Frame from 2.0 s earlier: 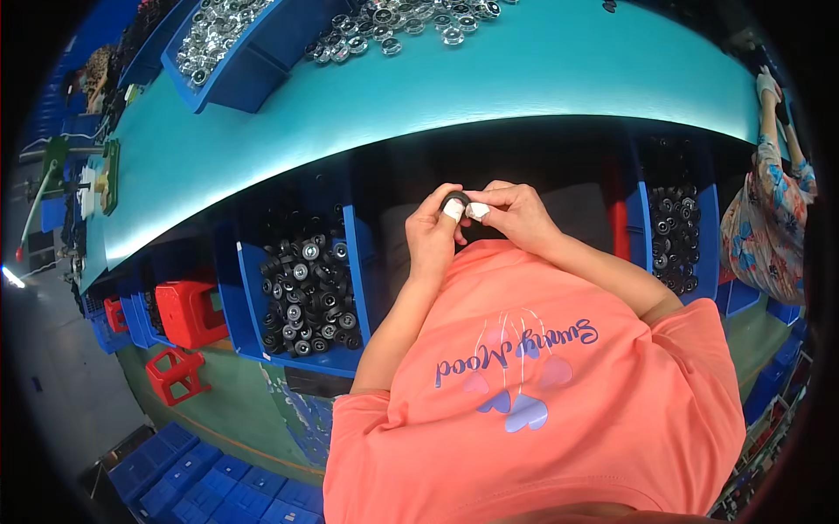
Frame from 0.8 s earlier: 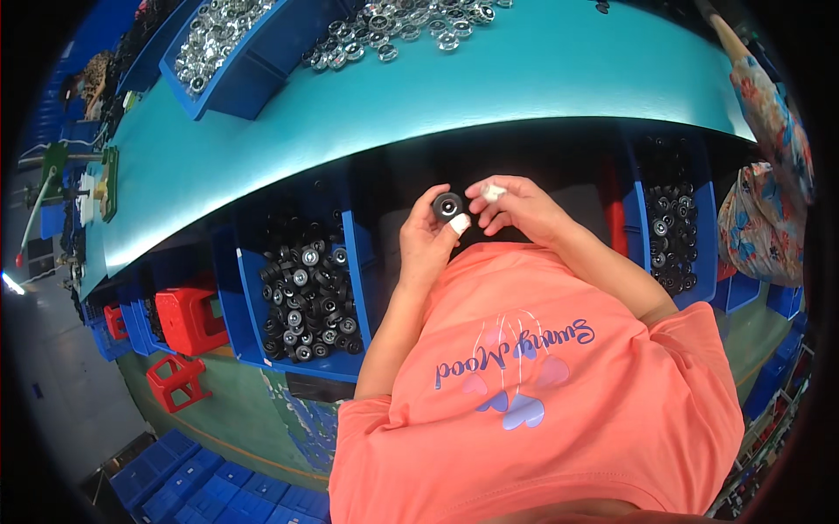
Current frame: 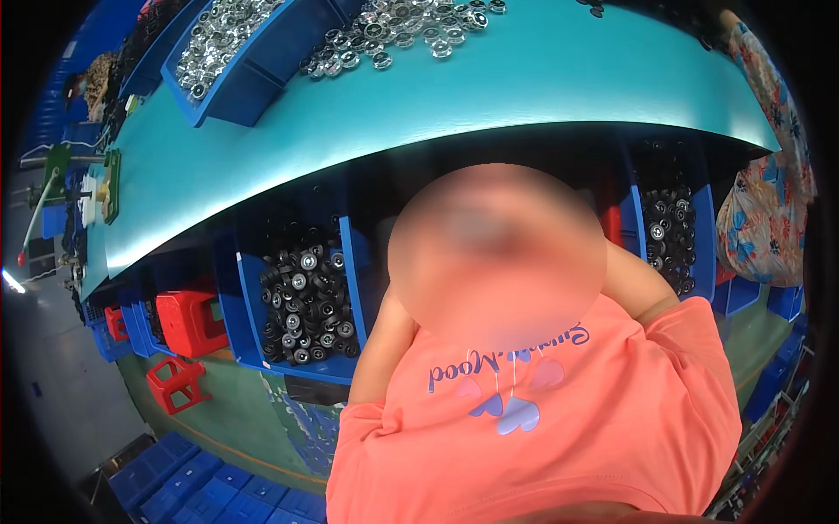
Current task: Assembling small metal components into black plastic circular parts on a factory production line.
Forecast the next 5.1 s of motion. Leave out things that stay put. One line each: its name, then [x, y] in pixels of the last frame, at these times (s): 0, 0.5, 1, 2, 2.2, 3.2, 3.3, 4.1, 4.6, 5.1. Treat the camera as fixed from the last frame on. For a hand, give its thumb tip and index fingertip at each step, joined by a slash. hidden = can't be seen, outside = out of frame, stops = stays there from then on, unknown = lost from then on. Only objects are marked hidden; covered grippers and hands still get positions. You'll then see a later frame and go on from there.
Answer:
black wheel with chrome hub: [433, 215] [461, 219] [347, 244] hidden hidden hidden hidden hidden hidden hidden
black ring tire: hidden hidden hidden [472, 173] [469, 180] [456, 180] [460, 181] [463, 198] stops
chrome wheel hub: [497, 7] [497, 7] [497, 7] [497, 7] [497, 7] [503, 143] [501, 158] [499, 188] stops
left hand: [482, 240]/[465, 195] [444, 211]/[463, 200] [325, 239]/[319, 227] [439, 168]/[475, 140] [430, 170]/[473, 145] [422, 173]/[460, 154] [439, 182]/[461, 158] [480, 209]/[460, 178] [485, 210]/[463, 177] [486, 210]/[467, 174]
right hand: [472, 219]/[452, 191] [470, 222]/[456, 193] [547, 136]/[536, 120] [506, 134]/[494, 112] [517, 12]/outside [508, 165]/[495, 133] [504, 179]/[495, 149] [503, 200]/[491, 178] [504, 205]/[487, 184] [501, 198]/[485, 185]

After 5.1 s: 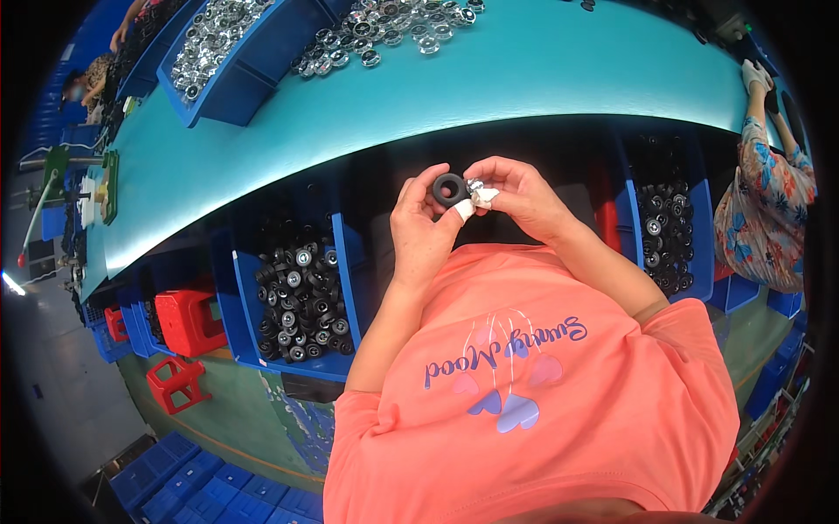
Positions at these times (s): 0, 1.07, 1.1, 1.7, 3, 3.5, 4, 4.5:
chrome wheel hub: [475, 187] [473, 178] [474, 179] [473, 170] [454, 196] [445, 197] [451, 200] [456, 192]
left hand: [466, 205]/[447, 169] [464, 203]/[447, 166] [464, 204]/[447, 166] [427, 192]/[454, 167] [456, 193]/[455, 171] [452, 195]/[449, 177] [453, 197]/[456, 179] [469, 207]/[454, 167]
right hand: [480, 193]/[465, 180] [481, 183]/[469, 168] [482, 183]/[470, 168] [482, 175]/[470, 157] [472, 211]/[464, 183] [468, 217]/[454, 190] [475, 212]/[462, 190] [469, 199]/[457, 186]

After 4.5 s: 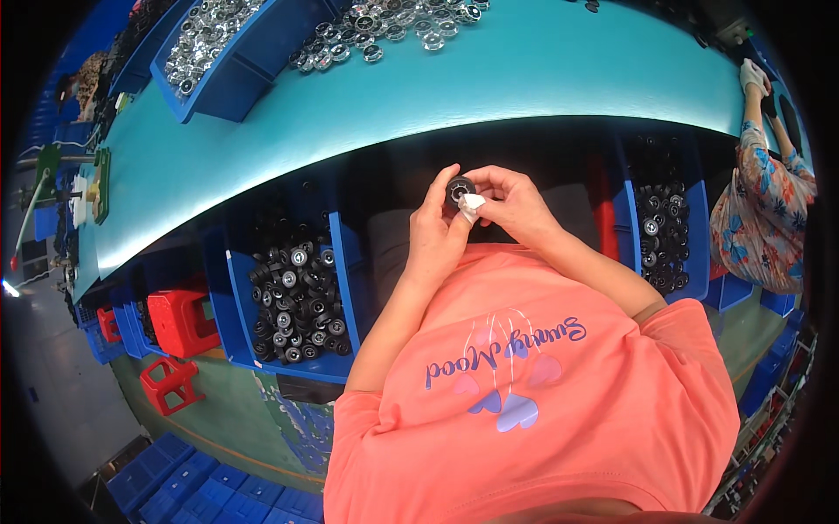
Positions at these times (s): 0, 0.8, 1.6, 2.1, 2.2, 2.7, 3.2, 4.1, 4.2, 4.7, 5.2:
black ring tire: [460, 193] [469, 194] [453, 193] [455, 194] [456, 194] [293, 250] hidden hidden hidden hidden hidden
chrome wheel hub: [460, 194] [468, 197] [453, 194] [455, 194] [456, 194] [293, 248] hidden hidden hidden hidden hidden
chrome wheel hub: [481, 4] [481, 4] [481, 4] [481, 4] [481, 4] [481, 4] [481, 4] [481, 4] [482, 2] [506, 129] [496, 168]
left hand: [472, 209]/[458, 168] [470, 208]/[466, 174] [457, 200]/[453, 177] [468, 209]/[457, 170] [475, 211]/[458, 170] [312, 255]/[283, 235] [386, 233]/[362, 199] [415, 179]/[457, 153] [417, 176]/[458, 152] [422, 174]/[457, 151] [425, 175]/[458, 151]
right hand: [473, 202]/[461, 188] [468, 195]/[463, 189] [472, 188]/[457, 183] [472, 186]/[460, 180] [474, 185]/[460, 179] [573, 81]/[562, 63] outside [494, 16]/outside [498, 15]/outside [510, 147]/[495, 115] [500, 185]/[488, 151]

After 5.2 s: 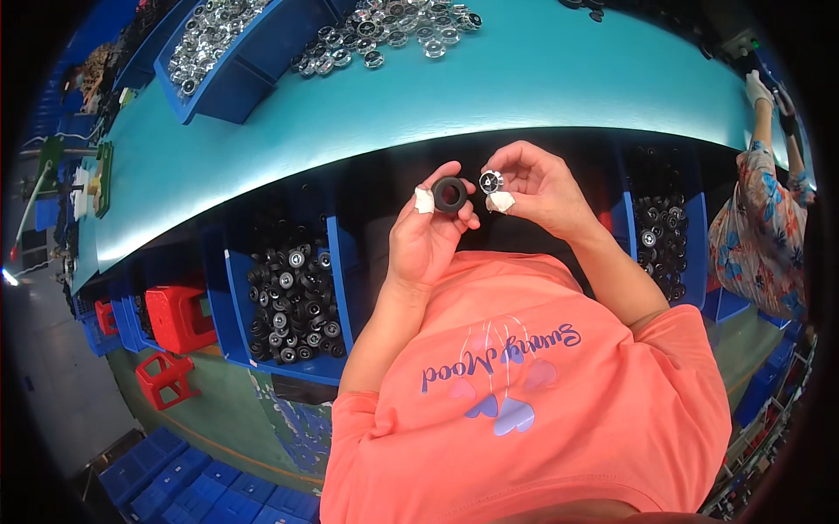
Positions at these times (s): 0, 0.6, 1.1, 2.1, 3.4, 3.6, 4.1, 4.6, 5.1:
chrome wheel hub: [490, 182] [478, 198] [467, 205] [465, 203] [447, 204] [445, 200] [446, 207] [454, 198] [461, 198]
left hand: [420, 188]/[453, 165] [431, 197]/[454, 169] [486, 222]/[460, 184] [457, 204]/[459, 181] [442, 205]/[452, 181] [443, 201]/[448, 178] [449, 204]/[451, 186] [462, 213]/[448, 170] [470, 218]/[457, 175]
right hand: [493, 200]/[483, 166] [478, 214]/[478, 188] [478, 218]/[466, 189] [475, 209]/[466, 186] [472, 207]/[455, 186] [469, 208]/[455, 184] [464, 214]/[455, 199] [467, 202]/[455, 186] [465, 194]/[456, 196]

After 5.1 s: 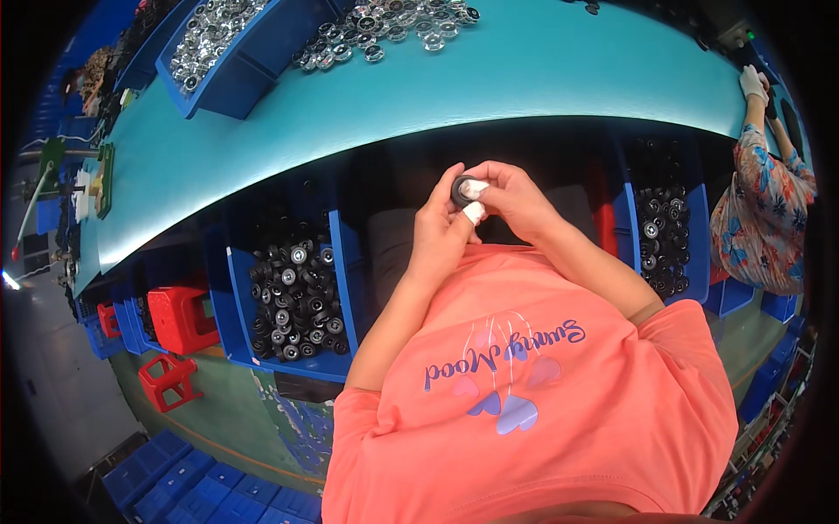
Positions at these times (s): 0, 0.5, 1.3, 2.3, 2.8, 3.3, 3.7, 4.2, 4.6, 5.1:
black ring tire: [464, 191] [462, 190] [460, 193] [454, 196] [414, 196] hidden hidden hidden hidden hidden
chrome wheel hub: [465, 190] [462, 190] [461, 193] [454, 196] [414, 196] hidden hidden hidden hidden hidden
black ring tire: hidden hidden hidden hidden hidden outside [496, 114] [438, 197] [436, 193] [436, 190]
chrome wheel hub: hidden hidden hidden hidden hidden hidden hidden hidden [488, 28] [482, 158]
left hand: [475, 209]/[462, 167] [476, 210]/[462, 167] [472, 210]/[459, 170] [455, 201]/[445, 178] [426, 212]/[404, 176] [331, 251]/[316, 229] [437, 171]/[465, 147] [400, 177]/[442, 161] [404, 181]/[436, 158] [399, 177]/[435, 158]
right hand: [470, 185]/[461, 188] [478, 172]/[465, 182] [467, 192]/[462, 183] [467, 177]/[456, 180] [507, 146]/[497, 133] outside [505, 130]/[493, 85] [457, 47]/[447, 26] [486, 41]/[479, 16] [485, 177]/[476, 146]

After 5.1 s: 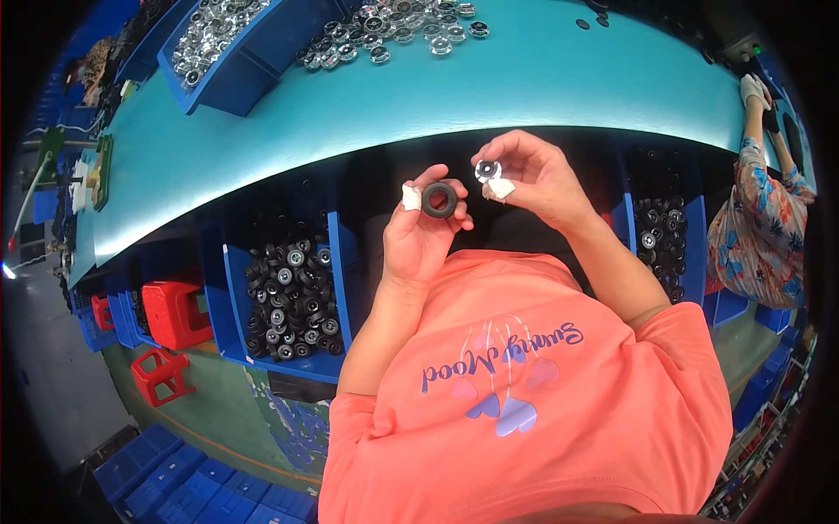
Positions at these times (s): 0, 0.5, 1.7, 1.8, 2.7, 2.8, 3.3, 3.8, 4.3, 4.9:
chrome wheel hub: [488, 170] [484, 184] hidden hidden hidden hidden [458, 207] [443, 209] [445, 210] [452, 196]
left hand: [403, 186]/[440, 168] [403, 188]/[437, 168] [463, 226]/[448, 181] [463, 227]/[448, 181] [470, 227]/[454, 179] [470, 226]/[456, 178] [463, 213]/[460, 179] [451, 207]/[447, 184] [447, 205]/[451, 183] [460, 213]/[452, 172]
right hand: [489, 190]/[482, 158] [484, 202]/[478, 170] [474, 217]/[468, 188] [475, 216]/[468, 187] [476, 216]/[471, 194] [478, 216]/[472, 195] [474, 213]/[464, 199] [463, 229]/[448, 195] [465, 223]/[452, 196] [462, 203]/[449, 188]

